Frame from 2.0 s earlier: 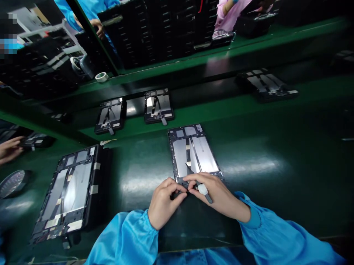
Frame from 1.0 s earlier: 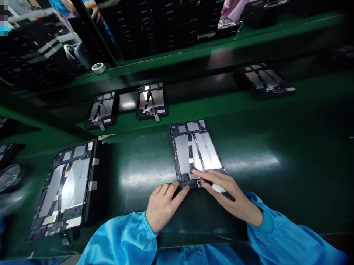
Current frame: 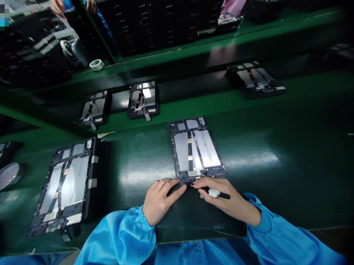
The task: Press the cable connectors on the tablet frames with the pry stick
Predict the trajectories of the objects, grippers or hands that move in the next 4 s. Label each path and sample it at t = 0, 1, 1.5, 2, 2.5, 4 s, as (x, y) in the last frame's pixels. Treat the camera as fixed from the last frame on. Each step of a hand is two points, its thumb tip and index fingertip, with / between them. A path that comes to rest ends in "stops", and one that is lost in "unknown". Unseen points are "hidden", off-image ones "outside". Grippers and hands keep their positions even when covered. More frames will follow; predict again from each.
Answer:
black pry stick with white wrap: (213, 193) (224, 179) (210, 158) (196, 155) (197, 155) (227, 147)
open tablet frame: (195, 150) (194, 146) (193, 146) (191, 146) (190, 145) (193, 144)
left hand: (176, 191)/(185, 185) (202, 210)/(209, 201) (189, 194)/(192, 188) (180, 186)/(183, 181) (178, 187)/(186, 179) (187, 187)/(189, 178)
right hand: (200, 190)/(192, 190) (209, 184)/(215, 185) (198, 163)/(203, 164) (185, 162)/(190, 163) (185, 162)/(190, 163) (220, 143)/(219, 148)

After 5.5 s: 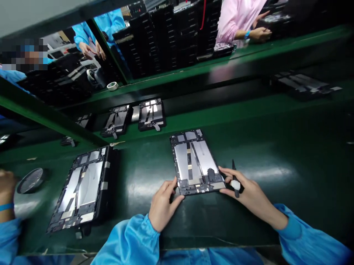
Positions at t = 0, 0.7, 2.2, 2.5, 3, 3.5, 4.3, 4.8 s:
black pry stick with white wrap: (235, 181) (202, 192) (217, 196) (220, 194) (215, 197) (223, 192) (200, 170) (197, 171)
left hand: (180, 197)/(178, 179) (185, 192)/(188, 191) (179, 199)/(188, 192) (177, 200)/(187, 194) (178, 203)/(186, 196) (204, 220)/(213, 214) (180, 202)/(184, 197) (180, 201)/(184, 196)
right hand: (222, 189)/(221, 170) (192, 190)/(185, 182) (204, 192)/(200, 193) (205, 191)/(201, 191) (202, 197)/(198, 196) (211, 196)/(218, 199) (187, 178)/(193, 177) (187, 178)/(191, 178)

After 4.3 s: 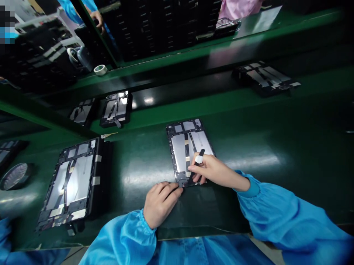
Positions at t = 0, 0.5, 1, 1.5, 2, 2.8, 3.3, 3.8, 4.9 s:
black pry stick with white wrap: (198, 161) (195, 163) (203, 161) (209, 166) (208, 166) (225, 159) (226, 164) (222, 160) (210, 187)
open tablet frame: (191, 152) (190, 152) (189, 151) (189, 151) (189, 150) (162, 99) (151, 94) stops
open tablet frame: (70, 183) (70, 183) (70, 183) (70, 183) (70, 183) (70, 183) (77, 184) (74, 184) (198, 148)
left hand: (177, 193)/(181, 188) (177, 193)/(182, 188) (175, 193)/(184, 186) (175, 190)/(185, 185) (180, 190)/(189, 181) (171, 117)/(173, 109) (53, 195)/(50, 197) (44, 193)/(41, 189) (191, 187)/(191, 187)
right hand: (185, 170)/(191, 169) (184, 170)/(188, 170) (190, 166)/(196, 169) (195, 169)/(201, 173) (196, 168)/(201, 173) (212, 154)/(214, 155) (209, 159)/(205, 158) (209, 155)/(204, 148) (197, 183)/(187, 177)

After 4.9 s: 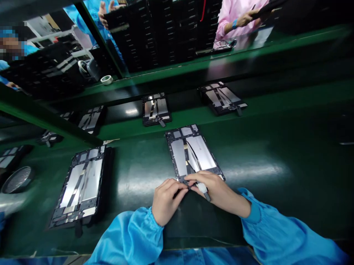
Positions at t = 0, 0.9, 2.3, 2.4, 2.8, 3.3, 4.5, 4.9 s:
black pry stick with white wrap: (203, 189) (203, 185) (220, 192) (223, 190) (215, 193) (215, 194) (220, 198) (213, 167)
left hand: (187, 190)/(187, 190) (187, 190)/(188, 191) (181, 198)/(188, 189) (179, 197)/(188, 189) (180, 197)/(188, 189) (178, 198)/(187, 192) (199, 222)/(208, 217) (191, 212)/(200, 208)
right hand: (192, 186)/(183, 180) (192, 187)/(185, 177) (207, 190)/(201, 189) (211, 188)/(206, 188) (203, 192)/(198, 191) (204, 193)/(197, 191) (208, 204)/(212, 206) (200, 173)/(207, 176)

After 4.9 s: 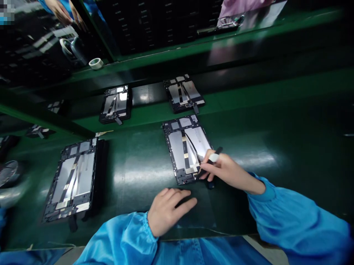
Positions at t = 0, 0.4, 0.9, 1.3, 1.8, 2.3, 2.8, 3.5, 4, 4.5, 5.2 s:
black pry stick with white wrap: (211, 160) (191, 157) (192, 159) (192, 159) (191, 160) (208, 164) (210, 163) (221, 159) (223, 151) (224, 145) (221, 158)
open tablet frame: (188, 149) (189, 149) (188, 149) (188, 149) (188, 148) (188, 148) (188, 148) (189, 148) (199, 105) (174, 91) (174, 91)
open tablet frame: (184, 93) (184, 93) (184, 93) (184, 93) (184, 93) (184, 93) (184, 93) (184, 93) (184, 93) (147, 100) (185, 154)
left hand: (187, 203)/(196, 199) (179, 191)/(183, 186) (178, 191)/(182, 185) (176, 191)/(184, 185) (174, 191)/(183, 185) (174, 190)/(184, 184) (176, 190)/(186, 182) (178, 190)/(186, 182) (195, 132)/(196, 127) (136, 103)/(132, 103) (162, 169)/(161, 158)
right hand: (197, 167)/(204, 168) (180, 168)/(186, 168) (181, 168)/(186, 169) (181, 168)/(186, 169) (179, 169)/(186, 169) (197, 168)/(201, 171) (197, 166)/(201, 170) (206, 158)/(208, 163) unknown

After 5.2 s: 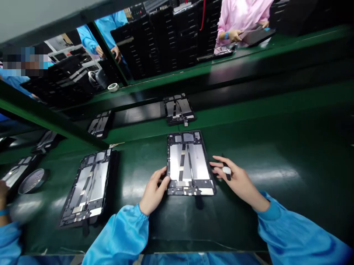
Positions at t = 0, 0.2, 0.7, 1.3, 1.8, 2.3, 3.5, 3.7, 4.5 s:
black pry stick with white wrap: (226, 169) (229, 183) (212, 189) (201, 189) (198, 194) (206, 196) (208, 202) (223, 197) (231, 183)
left hand: (169, 179)/(167, 169) (173, 195)/(173, 178) (182, 189)/(183, 188) (184, 191)/(185, 191) (177, 199)/(184, 191) (177, 200)/(186, 191) (175, 199)/(183, 194) (185, 212)/(193, 204) (201, 228)/(211, 226)
right hand: (213, 172)/(211, 159) (218, 194)/(215, 168) (199, 187)/(193, 173) (190, 190)/(183, 180) (191, 189)/(182, 182) (196, 190)/(186, 178) (196, 201)/(189, 197) (205, 200)/(203, 199) (212, 186)/(217, 193)

